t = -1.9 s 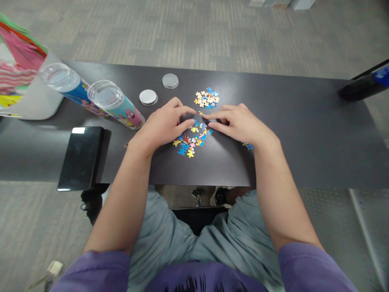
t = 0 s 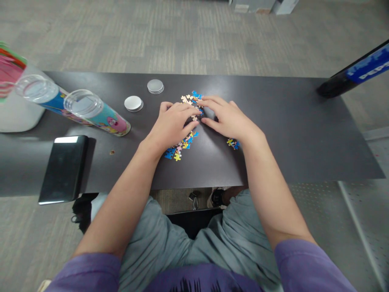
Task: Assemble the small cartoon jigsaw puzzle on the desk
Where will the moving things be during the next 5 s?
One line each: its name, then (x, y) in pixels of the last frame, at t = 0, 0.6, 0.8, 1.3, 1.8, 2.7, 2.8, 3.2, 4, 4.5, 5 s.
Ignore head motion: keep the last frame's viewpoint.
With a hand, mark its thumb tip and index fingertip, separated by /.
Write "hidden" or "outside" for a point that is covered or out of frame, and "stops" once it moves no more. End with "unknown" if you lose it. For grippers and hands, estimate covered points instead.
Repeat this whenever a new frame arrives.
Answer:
orange-yellow puzzle piece: hidden hidden hidden (202, 103) (201, 105) (204, 117) (202, 122) (200, 128) (194, 137) stops
left hand: (195, 121)/(201, 116) (191, 115)/(192, 113) (190, 115)/(191, 116) (187, 118)/(186, 118) (186, 118)/(185, 119) (183, 119)/(182, 118) (184, 119)/(183, 118) (183, 117)/(184, 115) (190, 120)/(192, 117) (187, 131)/(190, 119) (194, 128)/(196, 111)
right hand: (204, 119)/(192, 106) (204, 120)/(194, 109) (205, 120)/(195, 108) (207, 120)/(198, 111) (205, 122)/(195, 112) (205, 121)/(203, 120) (203, 124)/(201, 124) (198, 132)/(195, 132) (196, 130)/(191, 127) (219, 120)/(215, 121) (205, 122)/(200, 115)

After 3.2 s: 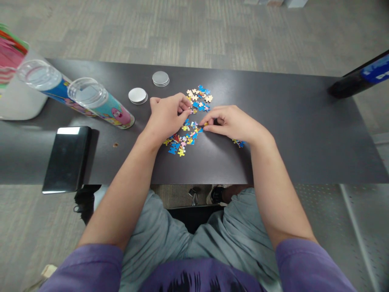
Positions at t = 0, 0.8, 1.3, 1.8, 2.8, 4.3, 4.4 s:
orange-yellow puzzle piece: (205, 124) (198, 133) stops
blue puzzle piece: hidden hidden hidden (202, 107) (202, 114) (204, 119) (204, 120)
left hand: (188, 112)/(189, 110) (194, 116)/(197, 113) (192, 127)/(194, 114) (199, 123)/(201, 106) (195, 116)/(196, 106) (196, 114)/(198, 113) (196, 115)/(199, 114)
right hand: (203, 128)/(199, 128) (201, 126)/(196, 123) (224, 117)/(220, 118) (211, 118)/(205, 111) (209, 123)/(204, 120) (203, 123)/(206, 119) (205, 122)/(206, 118)

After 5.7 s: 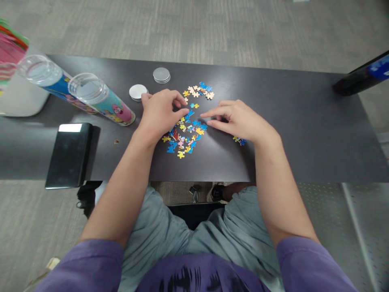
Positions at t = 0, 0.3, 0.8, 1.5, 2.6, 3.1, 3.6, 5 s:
teal and yellow puzzle piece: (194, 105) (194, 105) (195, 105) (220, 110) hidden hidden hidden hidden
golden puzzle piece: (186, 93) (186, 93) (186, 93) (186, 93) (186, 93) (203, 108) (226, 105) hidden
left hand: (185, 111)/(185, 108) (185, 105)/(186, 107) (182, 106)/(185, 104) (190, 108)/(190, 104) (183, 102)/(184, 91) (192, 110)/(202, 106) (195, 111)/(202, 103) (195, 110)/(197, 111)
right hand: (205, 123)/(198, 120) (205, 119)/(197, 110) (203, 117)/(196, 109) (223, 112)/(218, 109) (217, 114)/(210, 113) (219, 113)/(213, 105) (224, 110)/(219, 104) (218, 112)/(214, 103)

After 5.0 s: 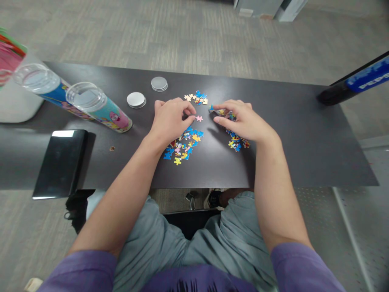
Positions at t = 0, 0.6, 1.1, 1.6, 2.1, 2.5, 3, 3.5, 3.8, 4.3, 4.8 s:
left hand: (191, 118)/(194, 118) (183, 110)/(186, 112) (183, 112)/(185, 113) (182, 108)/(184, 105) (189, 111)/(192, 105) (190, 109)/(191, 108) (183, 120)/(190, 121) (187, 105)/(191, 96) (189, 103)/(192, 99) (193, 105)/(195, 102) (189, 111)/(195, 110)
right hand: (213, 119)/(209, 111) (204, 132)/(199, 120) (199, 124)/(198, 108) (209, 116)/(207, 112) (206, 117)/(207, 115) (200, 127)/(199, 127) (204, 104)/(200, 102) (207, 113)/(207, 111) (209, 116)/(210, 113) (219, 107)/(221, 106) (210, 109)/(210, 108)

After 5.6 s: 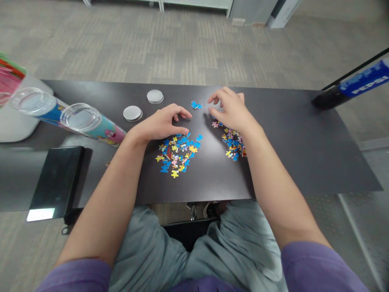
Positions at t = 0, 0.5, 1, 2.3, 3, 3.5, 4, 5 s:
pile of blue and yellow puzzle pieces: (178, 153) (178, 153) (178, 153) (178, 153) (182, 149) (180, 154) (181, 148) (184, 146)
pile of multicolored puzzle pieces: (234, 143) (234, 143) (234, 143) (234, 143) (237, 152) (233, 130) (239, 120) (247, 110)
left hand: (185, 132)/(189, 119) (188, 119)/(191, 111) (189, 121)/(194, 118) (193, 126)/(191, 121) (187, 148)/(184, 125) (190, 173)/(182, 136) (191, 161)/(174, 127) (198, 158)/(176, 124)
right hand: (210, 111)/(206, 106) (198, 119)/(192, 115) (203, 119)/(200, 117) (202, 114)/(194, 106) (207, 124)/(203, 119) (204, 140)/(207, 118) (215, 122)/(213, 107) (223, 115)/(226, 100)

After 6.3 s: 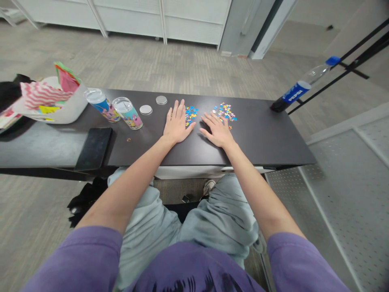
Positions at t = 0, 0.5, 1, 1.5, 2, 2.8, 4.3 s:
yellow puzzle piece: hidden hidden hidden (183, 125) (185, 128) (185, 127) (186, 134)
yellow puzzle piece: hidden hidden hidden (187, 123) (190, 127) (192, 133) (193, 128)
left hand: (193, 123)/(186, 105) (192, 139)/(188, 122) (182, 133)/(182, 119) (181, 129)/(184, 124) (182, 132)/(186, 128) (181, 129)/(184, 128) (181, 132)/(176, 116)
right hand: (199, 130)/(199, 118) (193, 126)/(192, 115) (192, 128)/(193, 115) (190, 134)/(186, 125) (196, 138)/(190, 129) (192, 134)/(196, 136) (196, 133)/(189, 129)

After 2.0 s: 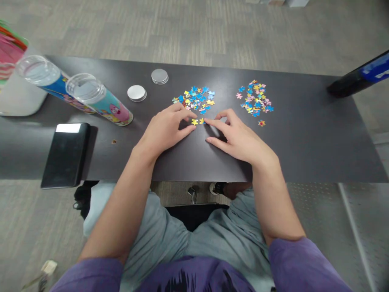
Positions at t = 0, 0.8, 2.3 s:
yellow puzzle piece: (194, 122) (194, 121) (195, 130)
yellow puzzle piece: (202, 121) (205, 129) (206, 122)
left hand: (190, 127)/(195, 120) (188, 124)/(193, 122) (189, 127)/(182, 102)
right hand: (209, 138)/(202, 123) (205, 132)/(211, 135) (210, 130)/(200, 122)

